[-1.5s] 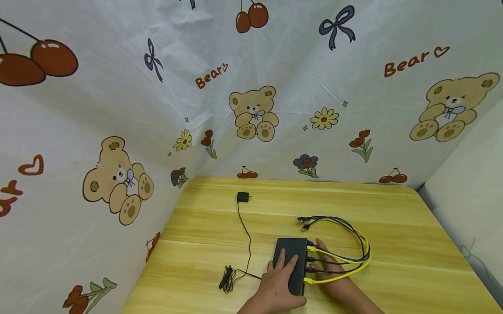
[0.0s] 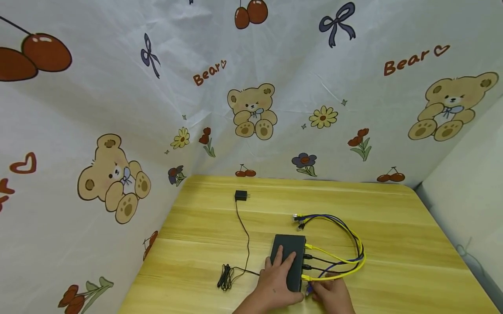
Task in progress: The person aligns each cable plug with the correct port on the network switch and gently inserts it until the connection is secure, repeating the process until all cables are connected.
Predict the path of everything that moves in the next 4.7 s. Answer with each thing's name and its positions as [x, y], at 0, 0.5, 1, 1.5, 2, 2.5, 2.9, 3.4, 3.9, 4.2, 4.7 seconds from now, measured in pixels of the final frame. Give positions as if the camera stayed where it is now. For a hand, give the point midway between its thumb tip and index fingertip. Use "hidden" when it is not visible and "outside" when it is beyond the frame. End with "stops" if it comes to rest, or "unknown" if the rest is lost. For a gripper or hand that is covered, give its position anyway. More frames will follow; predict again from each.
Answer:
right hand: [318, 278] [312, 290] [312, 296] [310, 295] [309, 294] [310, 295] [307, 294] [306, 295] [304, 297] [304, 302] unknown

